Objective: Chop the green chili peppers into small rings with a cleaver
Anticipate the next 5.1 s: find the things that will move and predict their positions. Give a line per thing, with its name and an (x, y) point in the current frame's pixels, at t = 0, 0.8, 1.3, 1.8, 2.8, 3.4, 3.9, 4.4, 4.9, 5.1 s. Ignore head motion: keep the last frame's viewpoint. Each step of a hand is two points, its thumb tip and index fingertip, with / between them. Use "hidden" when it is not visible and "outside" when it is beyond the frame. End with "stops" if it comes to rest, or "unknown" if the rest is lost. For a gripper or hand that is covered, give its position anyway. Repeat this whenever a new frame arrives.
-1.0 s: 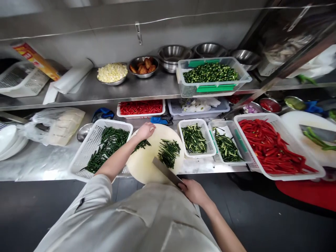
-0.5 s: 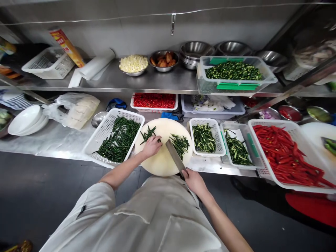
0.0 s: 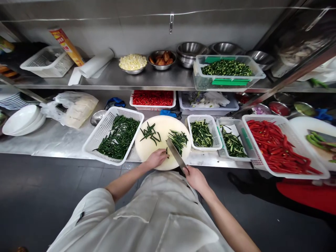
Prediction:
steel cleaver with black handle: (177, 157) (176, 151) (178, 160) (176, 156) (176, 158) (175, 154) (175, 157) (167, 147) (176, 159) (173, 157)
left hand: (165, 156)/(168, 156) (164, 153)/(167, 152) (169, 156)/(170, 156) (170, 157)/(172, 157) (168, 158)/(171, 157) (161, 144)/(164, 142) (165, 156)/(168, 155) (167, 157)/(169, 157) (155, 143)/(157, 140) (166, 157)/(169, 156)
right hand: (185, 168)/(184, 171) (181, 162)/(180, 166) (188, 172)/(189, 177) (184, 168)/(184, 171) (186, 170)/(186, 174) (182, 167)/(182, 171) (183, 170)/(183, 174) (174, 158)/(174, 161) (183, 170)/(184, 176) (182, 169)/(183, 173)

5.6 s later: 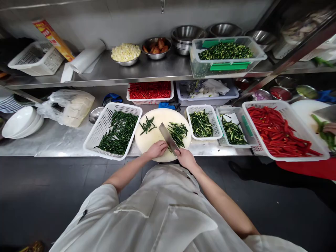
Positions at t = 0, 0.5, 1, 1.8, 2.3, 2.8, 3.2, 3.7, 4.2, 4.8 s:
steel cleaver with black handle: (170, 140) (178, 148) (169, 139) (172, 150) (170, 138) (173, 148) (166, 138) (173, 153) (169, 144) (174, 151)
left hand: (166, 146)/(168, 146) (162, 145)/(164, 144) (166, 147)/(168, 147) (169, 153)/(171, 153) (158, 143)/(160, 141) (165, 151)/(168, 150) (168, 152)/(170, 153) (144, 136)/(148, 134) (168, 152)/(170, 151) (152, 140)/(154, 138)
right hand: (176, 152)/(177, 155) (186, 160)/(186, 165) (176, 150)/(176, 153) (183, 160)/(183, 163) (175, 150)/(176, 155) (181, 159)/(182, 163) (174, 150)/(174, 153) (183, 162)/(184, 167) (178, 155)/(179, 158) (183, 161)/(184, 166)

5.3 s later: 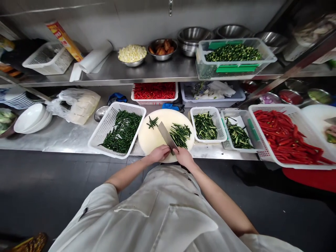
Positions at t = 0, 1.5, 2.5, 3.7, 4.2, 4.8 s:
steel cleaver with black handle: (168, 139) (171, 151) (172, 152) (173, 148) (175, 145) (168, 136)
left hand: (168, 152)/(170, 152) (150, 129)/(153, 127) (152, 129)/(155, 128) (155, 123)/(156, 122) (164, 146)/(168, 146) (169, 149)/(171, 150)
right hand: (176, 151)/(176, 154) (180, 160)/(181, 165) (182, 162)/(183, 166) (182, 159)/(182, 163) (182, 158)/(182, 161) (175, 148)/(175, 151)

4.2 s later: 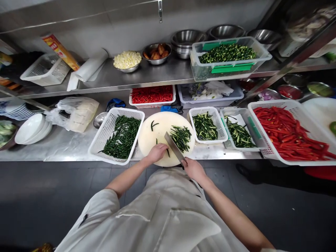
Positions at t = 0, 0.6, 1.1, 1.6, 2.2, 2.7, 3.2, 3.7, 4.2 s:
steel cleaver with black handle: (175, 149) (168, 140) (174, 151) (171, 141) (175, 150) (173, 152) (170, 143) (174, 149) (162, 141)
curved green chili pepper: (152, 126) (152, 126) (152, 126) (152, 126) (152, 126) (152, 126) (152, 126) (163, 149) (167, 153)
short green chili pepper: (156, 124) (156, 124) (156, 124) (156, 124) (165, 145) (168, 153) hidden hidden hidden
thin green chili pepper: (156, 141) (156, 141) (167, 152) (168, 151) hidden hidden hidden hidden hidden
left hand: (165, 150)/(168, 150) (169, 153)/(171, 153) (164, 153)/(168, 152) (164, 148)/(167, 148) (162, 145)/(165, 144) (167, 154)/(170, 153) (156, 135)/(156, 133) (160, 148)/(163, 147) (165, 153)/(167, 154)
right hand: (183, 161)/(183, 165) (175, 152)/(176, 154) (184, 164)/(185, 167) (175, 151)/(175, 155) (184, 161)/(184, 165) (183, 163)/(185, 167) (176, 154)/(176, 158) (182, 161)/(183, 164) (171, 152)/(171, 154)

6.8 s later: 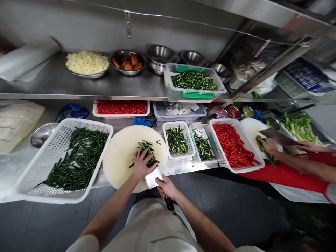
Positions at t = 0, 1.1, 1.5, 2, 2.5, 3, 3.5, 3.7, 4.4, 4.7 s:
steel cleaver with black handle: (157, 182) (189, 145) (172, 152) (165, 164) (198, 149) (145, 152) (142, 153) stops
small white plastic basket: (178, 140) (178, 140) (178, 140) (178, 140) (178, 140) (178, 140) (183, 147) (180, 137) (189, 142) (185, 142)
pile of sliced green chili strips: (146, 153) (178, 140) (178, 140) (178, 140) (178, 140) (178, 140) (181, 148) (178, 139) (187, 142) (184, 143)
few green chili scraps: (159, 142) (159, 142) (159, 142) (159, 145) (176, 137) hidden hidden hidden hidden hidden
left hand: (155, 162)/(154, 155) (151, 155)/(148, 147) (149, 153)/(141, 144) (159, 145)/(158, 140) (176, 137)/(177, 134) (126, 158)/(119, 154) stops
right hand: (154, 178)/(158, 183) (197, 152)/(200, 160) (176, 159)/(179, 164) (165, 169)/(168, 173) (198, 159)/(198, 163) (166, 173)/(164, 170) (184, 155)/(183, 158) (185, 156)/(184, 158) (189, 155)/(190, 155) (186, 157)/(187, 157)

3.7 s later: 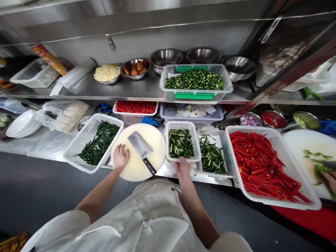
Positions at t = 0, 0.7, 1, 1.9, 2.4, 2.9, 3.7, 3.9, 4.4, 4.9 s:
small white plastic basket: (183, 141) (191, 148) (187, 147) (245, 158) (257, 160) (270, 161) (258, 152) (249, 155) (257, 160) (269, 161)
pile of sliced green chili strips: (181, 143) (189, 148) (186, 149) (240, 153) (241, 153) (241, 152) (214, 154) stops
right hand: (182, 162)/(183, 164) (186, 161)/(188, 162) (183, 163)/(185, 163) (259, 177)/(259, 182) unknown

